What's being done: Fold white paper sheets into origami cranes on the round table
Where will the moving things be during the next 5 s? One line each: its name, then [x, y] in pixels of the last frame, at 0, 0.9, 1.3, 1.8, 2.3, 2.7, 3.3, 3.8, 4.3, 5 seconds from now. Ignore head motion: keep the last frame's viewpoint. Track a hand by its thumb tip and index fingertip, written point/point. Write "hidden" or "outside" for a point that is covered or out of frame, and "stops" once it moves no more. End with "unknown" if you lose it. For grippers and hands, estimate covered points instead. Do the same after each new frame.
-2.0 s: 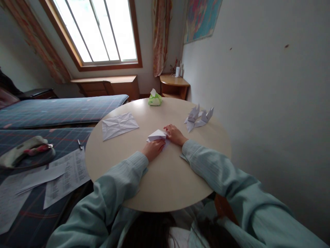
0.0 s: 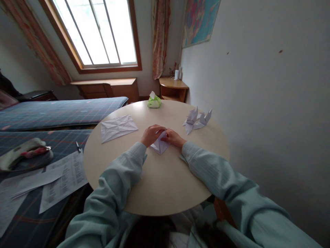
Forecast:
left hand: [164, 130]/[166, 131] [169, 141]/[170, 131] [162, 133]/[165, 133] [162, 139]/[164, 138] [156, 150]/[162, 140] [162, 155]/[162, 140] [160, 148]/[161, 140] [153, 141]/[155, 139] [156, 138]/[157, 136] [157, 141]/[157, 139]
right hand: [161, 139]/[163, 136] [162, 138]/[162, 137] [161, 139]/[162, 136] [162, 138]/[163, 139] [164, 151]/[160, 142] [166, 156]/[159, 148] [167, 151]/[164, 134] [169, 143]/[165, 142] [159, 146]/[158, 143] [161, 147]/[161, 145]

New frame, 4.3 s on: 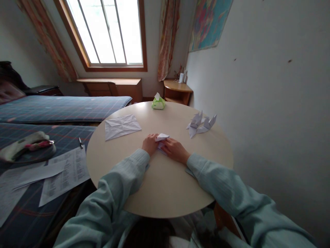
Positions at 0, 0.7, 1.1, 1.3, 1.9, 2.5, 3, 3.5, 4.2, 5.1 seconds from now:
partly folded white origami paper: [162, 140] [161, 142] [161, 141] [161, 141] [159, 142] [161, 143] [166, 143] stops
left hand: [158, 140]/[160, 137] [159, 142]/[159, 140] [160, 140]/[161, 133] [160, 137]/[164, 131] [152, 140]/[157, 137] [156, 138]/[161, 130] [163, 154]/[167, 154] [163, 155]/[170, 152] [166, 162]/[172, 153] [167, 166]/[172, 154]
right hand: [162, 148]/[160, 144] [163, 149]/[163, 147] [163, 149]/[160, 145] [162, 151]/[159, 149] [163, 151]/[161, 150] [164, 144]/[163, 146] [167, 147]/[168, 149] [169, 147]/[169, 149] [171, 147]/[171, 149] [171, 147]/[172, 149]

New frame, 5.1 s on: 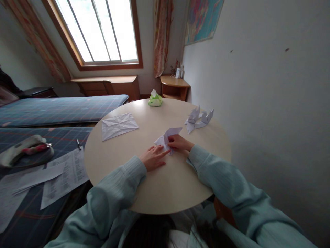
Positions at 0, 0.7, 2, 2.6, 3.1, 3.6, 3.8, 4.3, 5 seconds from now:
left hand: [165, 163]/[170, 152] [165, 164]/[170, 153] [166, 159]/[168, 151] [166, 159]/[168, 151] [166, 158]/[169, 150] [163, 145]/[162, 139] [165, 143]/[163, 133] unknown
right hand: [169, 144]/[170, 146] [169, 145]/[169, 147] [168, 144]/[168, 143] [172, 144]/[171, 144] [173, 148]/[169, 148] [174, 151]/[167, 151] [173, 152]/[166, 152] [173, 151]/[167, 151] [173, 151]/[163, 145]

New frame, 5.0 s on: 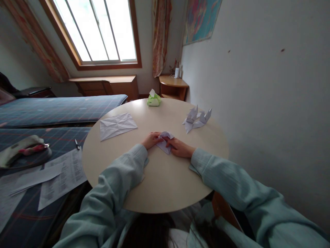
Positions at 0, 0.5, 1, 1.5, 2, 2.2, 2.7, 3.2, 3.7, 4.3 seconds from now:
left hand: [164, 140]/[167, 138] [159, 139]/[160, 133] [160, 139]/[161, 133] [160, 139]/[161, 133] [164, 137]/[165, 130] [164, 135]/[165, 131] [164, 134]/[165, 131] [164, 133]/[164, 131] [167, 132]/[168, 129] [170, 131]/[171, 128]

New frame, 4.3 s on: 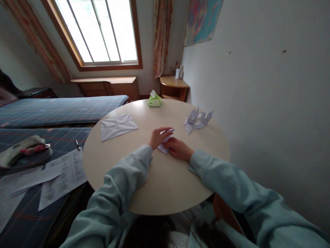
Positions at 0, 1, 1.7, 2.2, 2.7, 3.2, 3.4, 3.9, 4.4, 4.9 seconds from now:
left hand: [171, 132]/[173, 129] [159, 140]/[159, 135] [161, 140]/[163, 133] [161, 140]/[164, 134] [162, 140]/[164, 133] [161, 137]/[162, 135] [161, 137]/[160, 137] [160, 138]/[160, 131] [161, 139]/[166, 132] [163, 137]/[165, 130]
right hand: [171, 150]/[164, 149] [171, 150]/[163, 148] [171, 143]/[165, 140] [164, 138]/[164, 139] [165, 138]/[165, 138] [164, 138]/[165, 138] [164, 138]/[166, 138] [165, 139]/[167, 136] [171, 140]/[173, 140] [164, 137]/[169, 131]

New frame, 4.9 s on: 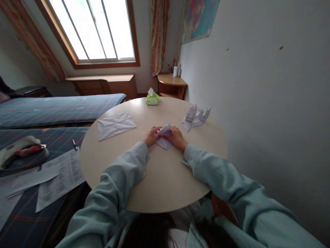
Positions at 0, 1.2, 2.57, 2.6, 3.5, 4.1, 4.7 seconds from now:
partly folded white origami paper: [164, 137] [164, 140] [169, 144] stops
left hand: [161, 136]/[164, 128] [163, 133]/[164, 132] [166, 136]/[165, 140] [166, 135]/[164, 140] [167, 136]/[164, 139] stops
right hand: [163, 135]/[167, 130] [165, 129]/[166, 131] [175, 119]/[171, 125] [173, 120]/[170, 126] [166, 126]/[171, 132] stops

